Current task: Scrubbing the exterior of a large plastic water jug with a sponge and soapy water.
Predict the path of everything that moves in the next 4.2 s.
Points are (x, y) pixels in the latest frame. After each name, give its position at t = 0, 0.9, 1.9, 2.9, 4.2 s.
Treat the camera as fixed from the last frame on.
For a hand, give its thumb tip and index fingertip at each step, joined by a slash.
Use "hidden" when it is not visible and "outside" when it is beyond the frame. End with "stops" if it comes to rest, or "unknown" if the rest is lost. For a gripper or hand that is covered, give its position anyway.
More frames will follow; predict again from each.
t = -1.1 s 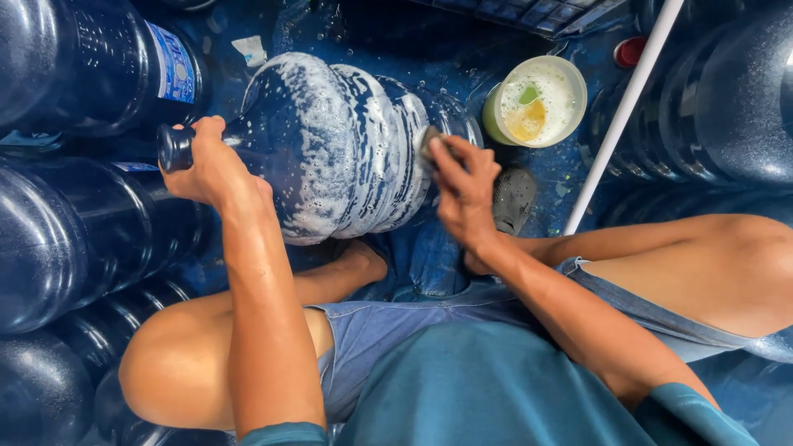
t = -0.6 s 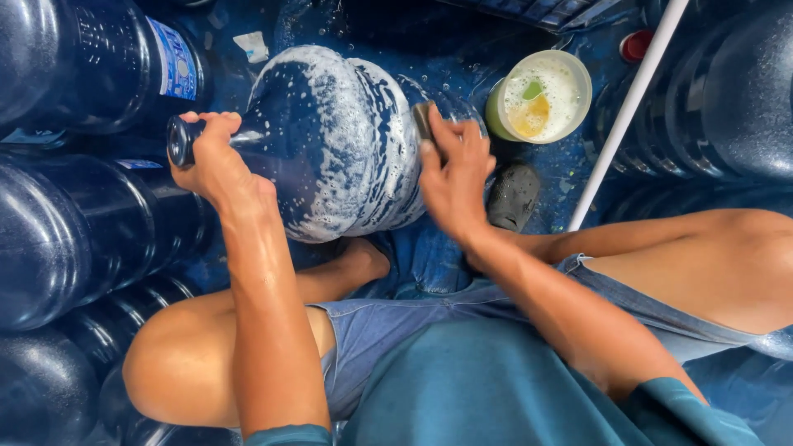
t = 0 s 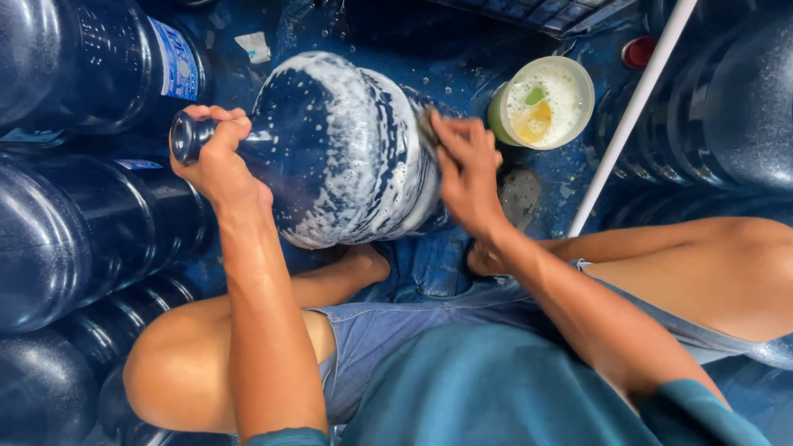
soapy blue water jug: (335, 149) (347, 145) (339, 152) (352, 152) (349, 152)
dark scrubbing sponge: (429, 128) (410, 168) (453, 141) (435, 103) (411, 145)
left hand: (247, 125)/(206, 116) (260, 115)/(222, 104) (247, 95)/(197, 89) (288, 134)/(238, 115) (252, 109)/(218, 103)
right hand: (437, 149)/(426, 115) (400, 190)/(414, 153) (463, 163)/(454, 135) (447, 109)/(444, 96) (416, 171)/(410, 139)

